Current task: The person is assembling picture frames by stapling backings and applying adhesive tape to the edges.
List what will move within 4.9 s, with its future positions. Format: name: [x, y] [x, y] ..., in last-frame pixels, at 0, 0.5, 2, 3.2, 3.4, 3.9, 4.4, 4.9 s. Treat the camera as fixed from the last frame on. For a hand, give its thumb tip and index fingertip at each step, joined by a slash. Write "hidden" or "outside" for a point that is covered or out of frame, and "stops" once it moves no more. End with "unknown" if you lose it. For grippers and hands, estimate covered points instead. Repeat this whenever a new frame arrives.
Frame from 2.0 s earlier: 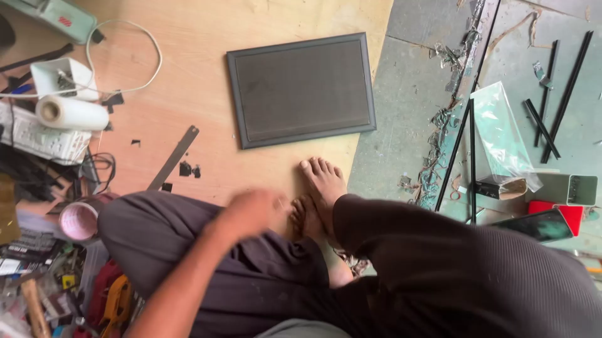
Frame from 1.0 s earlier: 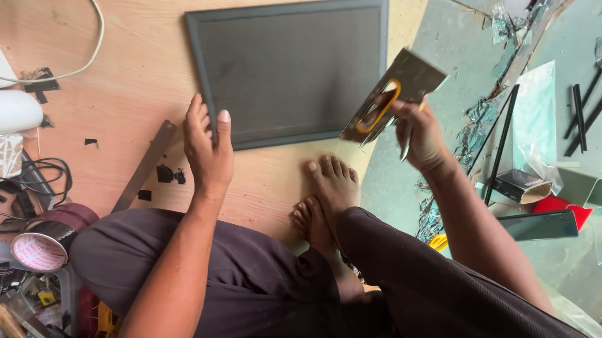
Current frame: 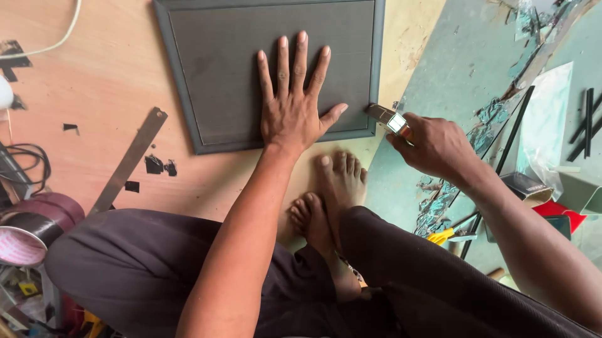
metal staple gun with yellow grip: [393, 124] [393, 121] [410, 107] [399, 33] [406, 49] [403, 87] [395, 83] [417, 99]
left hand: [345, 105]/[326, 46] [349, 108]/[330, 48] [341, 113]/[322, 54] [341, 112]/[315, 51] [343, 109]/[313, 51] [343, 111]/[316, 51] [342, 108]/[315, 49] [345, 111]/[321, 53]
right hand: [391, 138]/[405, 132] [391, 136]/[402, 128] [397, 124]/[414, 130] [389, 52]/[407, 63] [393, 63]/[413, 68] [394, 105]/[414, 107] [384, 99]/[407, 116] [404, 116]/[418, 119]

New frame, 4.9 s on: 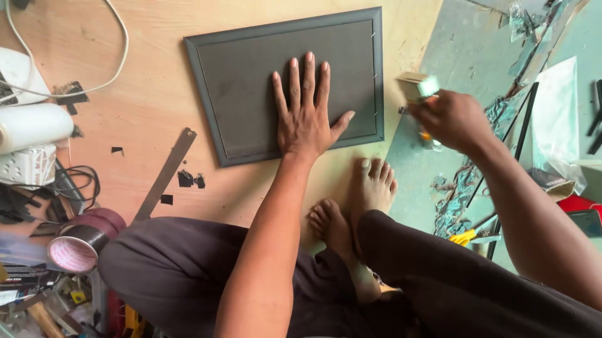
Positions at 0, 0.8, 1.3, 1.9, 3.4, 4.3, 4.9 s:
black picture frame with dark backing: [290, 87] [320, 74] [306, 51] [318, 73] [271, 68] stops
metal staple gun with yellow grip: [421, 100] [482, 98] [482, 98] [482, 98] [394, 79] [407, 64] outside
left hand: [351, 111]/[324, 62] [283, 117]/[225, 104] [237, 42]/[220, 36] [380, 30]/[385, 28] [331, 73]/[306, 24] [327, 73]/[303, 25] [325, 74]/[293, 25]
right hand: [407, 112]/[421, 115] [385, 142]/[407, 98] [404, 148]/[428, 103] [433, 130]/[450, 97] [392, 88]/[407, 80] [393, 80]/[420, 82] [375, 11]/[395, 15]

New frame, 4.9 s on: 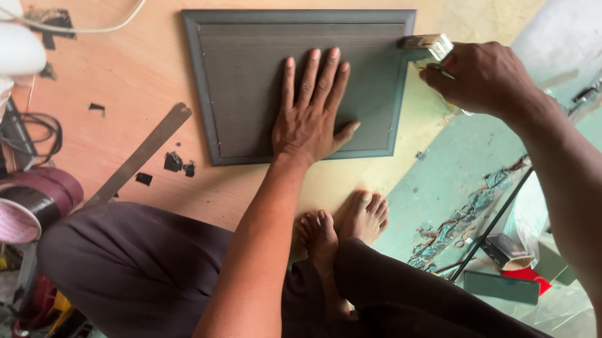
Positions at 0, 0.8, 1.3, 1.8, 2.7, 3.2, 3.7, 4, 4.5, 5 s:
black picture frame with dark backing: [301, 88] [301, 88] [301, 88] [301, 88] [301, 88] [309, 139] [319, 107] stops
metal staple gun with yellow grip: [433, 53] [430, 70] [429, 104] [423, 110] [495, 178] [495, 178] [484, 174] [475, 162] [404, 155] [403, 152]
left hand: [359, 121]/[344, 62] [362, 129]/[347, 74] [363, 129]/[351, 69] [363, 132]/[349, 74] [282, 124]/[239, 96] [245, 174]/[244, 160] [346, 208]/[354, 212] [347, 136]/[337, 98] [349, 125]/[338, 79] [349, 123]/[339, 79]
right hand: [427, 76]/[442, 85] [427, 93]/[444, 94] [431, 124]/[444, 118] [415, 127]/[432, 133] [419, 170]/[451, 145] [424, 186]/[442, 153] [464, 196]/[512, 178] [457, 187]/[491, 176] [409, 178]/[422, 175] [403, 174]/[418, 167]

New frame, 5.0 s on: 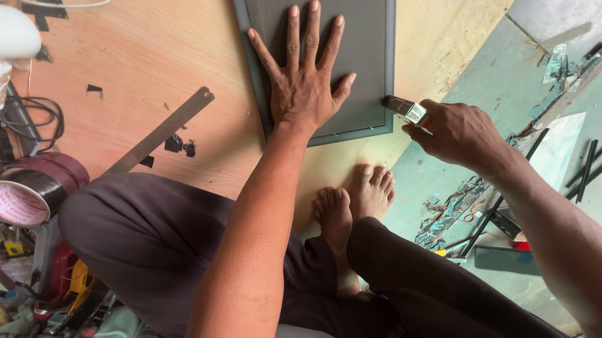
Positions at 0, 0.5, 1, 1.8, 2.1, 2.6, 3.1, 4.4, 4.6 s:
metal staple gun with yellow grip: [408, 113] [405, 117] [424, 62] [411, 115] [412, 114] [413, 109] [439, 47] outside outside
left hand: [352, 72]/[340, 19] [351, 74]/[340, 19] [349, 79]/[338, 25] [351, 78]/[340, 24] [351, 78]/[341, 26] [355, 73]/[342, 26] [351, 84]/[336, 30] [350, 87]/[328, 33] [348, 81]/[324, 28]
right hand: [409, 130]/[425, 123] [396, 127]/[403, 115] [420, 82]/[442, 80] [411, 129]/[427, 121] [410, 130]/[427, 123] [402, 118]/[415, 111] [439, 65]/[465, 63] outside [418, 15]/[446, 11]

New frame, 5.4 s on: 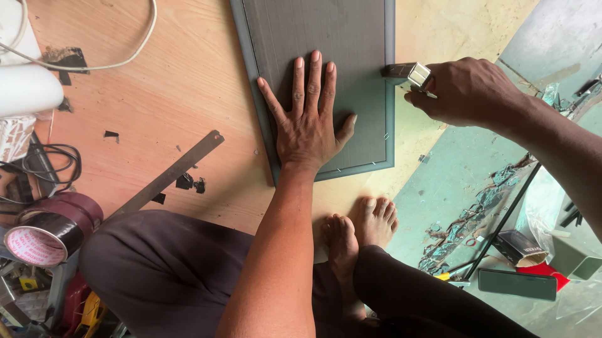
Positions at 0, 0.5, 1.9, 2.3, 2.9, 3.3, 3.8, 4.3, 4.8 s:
black picture frame with dark backing: [318, 83] [318, 83] [318, 83] [318, 83] [318, 83] [353, 64] [452, 126] [431, 168] [328, 99]
metal staple gun with yellow grip: [412, 76] [411, 92] [526, 275] stops
left hand: [353, 115]/[331, 63] [357, 122]/[337, 71] [353, 320]/[326, 307] [320, 301]/[314, 282] [308, 228]/[300, 198] [328, 161]/[279, 130] [387, 217]/[382, 205] [264, 174]/[275, 150] [319, 185]/[310, 163]
right hand: [411, 99]/[436, 95] [398, 105]/[418, 121] outside [429, 316]/[416, 289] [544, 268]/[526, 240] [429, 192]/[462, 153] [532, 205]/[523, 182] [511, 197]/[496, 166] [522, 164]/[520, 148]

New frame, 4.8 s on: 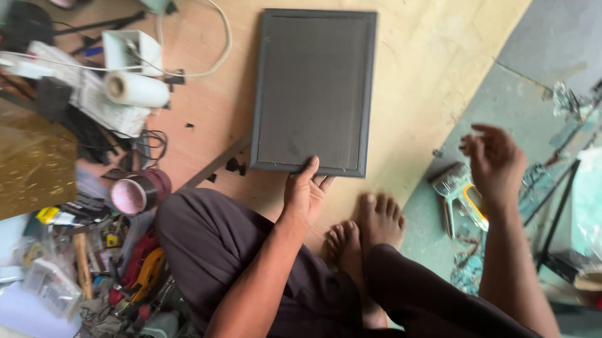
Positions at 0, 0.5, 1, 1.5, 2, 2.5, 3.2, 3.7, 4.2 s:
black picture frame with dark backing: [313, 92] [326, 101] stops
metal staple gun with yellow grip: [461, 199] [447, 172] [419, 142] [399, 142] [396, 145] [393, 146] [391, 96] [389, 100] [390, 105]
left hand: [315, 158]/[313, 149] [336, 137]/[334, 138] [347, 115]/[331, 81] [350, 114]/[335, 80] [348, 114]/[334, 82] [349, 114]/[334, 83] [345, 117]/[329, 86] [346, 116]/[332, 85] [344, 122]/[331, 90]
right hand: [474, 138]/[473, 128] [432, 197]/[458, 179] [437, 163]/[442, 156] [407, 160]/[421, 157] [407, 162]/[420, 157] [400, 161]/[408, 158] [405, 116]/[417, 113] [401, 121]/[417, 120] [394, 124]/[412, 128]

